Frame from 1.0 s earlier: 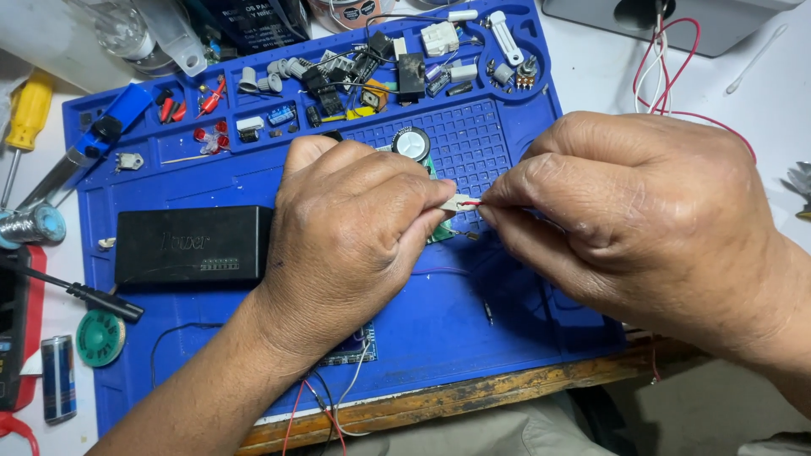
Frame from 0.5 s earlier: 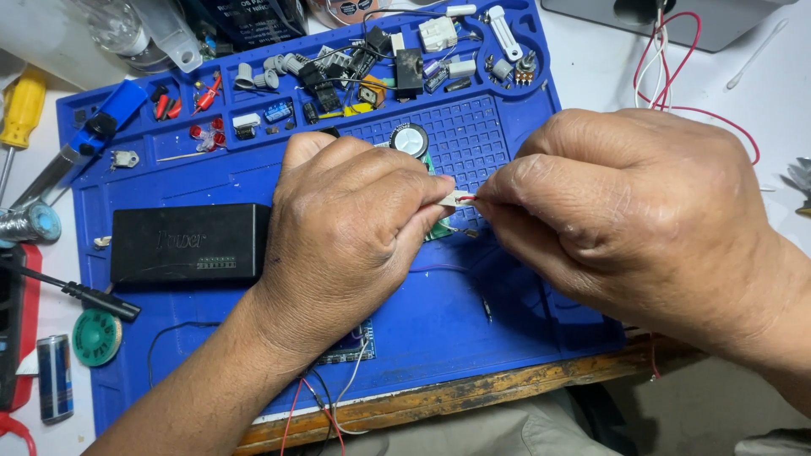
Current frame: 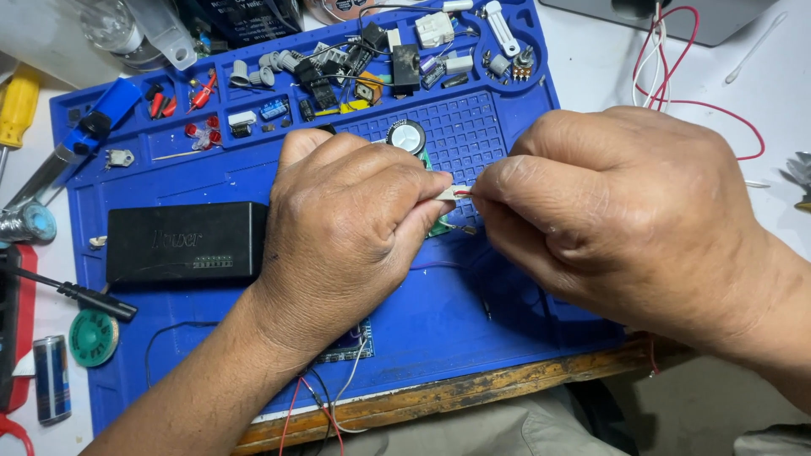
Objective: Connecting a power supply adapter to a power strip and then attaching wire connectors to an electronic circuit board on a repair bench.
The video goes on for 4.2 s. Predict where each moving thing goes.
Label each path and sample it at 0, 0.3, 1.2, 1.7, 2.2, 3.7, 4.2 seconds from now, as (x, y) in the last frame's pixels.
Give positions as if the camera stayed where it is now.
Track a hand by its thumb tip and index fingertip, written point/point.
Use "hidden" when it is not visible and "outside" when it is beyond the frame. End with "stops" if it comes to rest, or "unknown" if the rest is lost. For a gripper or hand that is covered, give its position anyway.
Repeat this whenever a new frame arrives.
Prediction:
small white wire connector: (451, 193) (448, 193) (457, 182) (455, 186) (460, 189) (452, 173) (452, 175)
bunch of red and white wires: (660, 96) (658, 97) (657, 64) (655, 85) (657, 78) (627, 151) (627, 170)
left hand: (453, 196)/(445, 190) (453, 196)/(443, 196) (458, 196)/(441, 194) (461, 196)/(442, 198) (463, 198)/(444, 199) (451, 194)/(435, 166) (445, 201)/(448, 156)
right hand: (484, 179)/(504, 196) (491, 183)/(509, 193) (488, 168)/(506, 172) (475, 170)/(489, 169) (492, 174)/(510, 178) (755, 208)/(761, 189) (651, 344)/(650, 337)

